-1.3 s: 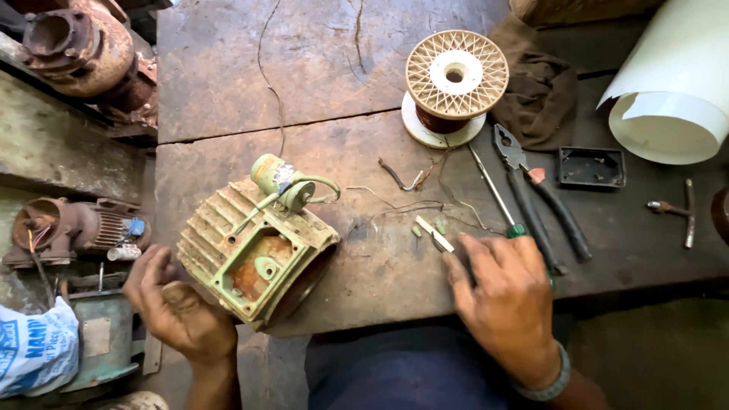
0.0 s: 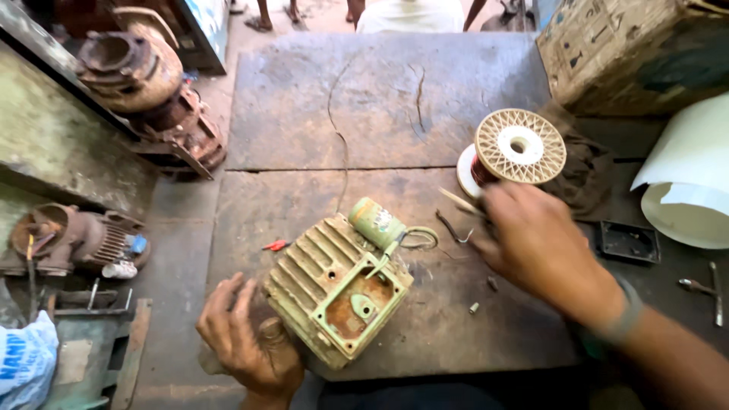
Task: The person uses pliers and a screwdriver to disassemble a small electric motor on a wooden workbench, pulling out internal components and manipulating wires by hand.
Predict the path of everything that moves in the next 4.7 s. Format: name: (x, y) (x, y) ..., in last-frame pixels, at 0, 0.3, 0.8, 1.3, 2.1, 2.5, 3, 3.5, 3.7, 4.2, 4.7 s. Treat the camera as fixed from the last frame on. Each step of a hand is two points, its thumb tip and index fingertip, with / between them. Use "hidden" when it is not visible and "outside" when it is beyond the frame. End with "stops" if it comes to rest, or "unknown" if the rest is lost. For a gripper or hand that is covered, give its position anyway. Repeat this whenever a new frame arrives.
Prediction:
white insulation sleeve: (459, 202) (369, 130) (364, 141) stops
thin wire with pale sleeved end: (461, 261) (461, 261) (461, 261) (476, 251) (493, 303) (514, 324) (588, 312) (680, 348) (727, 357) (713, 341) (681, 334)
left hand: (273, 318)/(252, 281) (271, 318)/(250, 283) (275, 313)/(256, 279) (279, 337)/(250, 312) (509, 329)/(498, 290) (525, 354)/(540, 349) (521, 354)/(546, 340) (527, 375)/(557, 359) (527, 392)/(562, 377) (532, 380)/(546, 365) (523, 354)/(526, 338)
right hand: (475, 227)/(490, 214) (390, 133)/(396, 124) (498, 242)/(489, 223) (507, 268)/(512, 257) (520, 352)/(512, 349) (506, 360)/(489, 334) (528, 360)/(518, 349) (570, 363)/(555, 357) (576, 360)/(567, 357) (560, 329)/(556, 320) (554, 310)/(582, 299)

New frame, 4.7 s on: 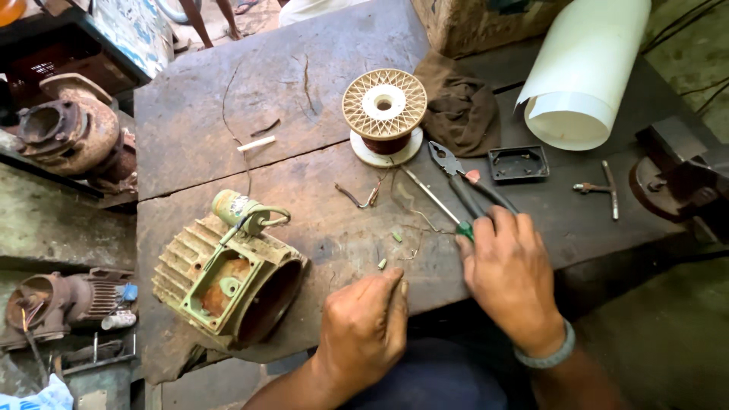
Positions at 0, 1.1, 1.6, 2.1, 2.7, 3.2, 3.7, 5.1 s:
thin wire with pale sleeved end: (417, 233) (417, 233) (417, 233) (413, 215) (390, 216) (399, 221) (422, 223) (489, 210)
black-handled pliers: (465, 187) (463, 186) (536, 202) (461, 306) (445, 308) (441, 306) (438, 302) (504, 276)
left hand: (404, 288)/(402, 273) (396, 281)/(393, 270) (386, 278)/(385, 268) (395, 274)/(395, 273) (390, 285)/(392, 277) (397, 300)/(403, 295) (396, 301)/(400, 293) (403, 264)/(397, 254)
right hand: (458, 245)/(479, 228) (470, 221)/(491, 206) (529, 229)/(535, 206) (473, 379)/(454, 357) (461, 380)/(431, 343) (456, 374)/(425, 334) (451, 373)/(421, 319) (506, 318)/(474, 275)

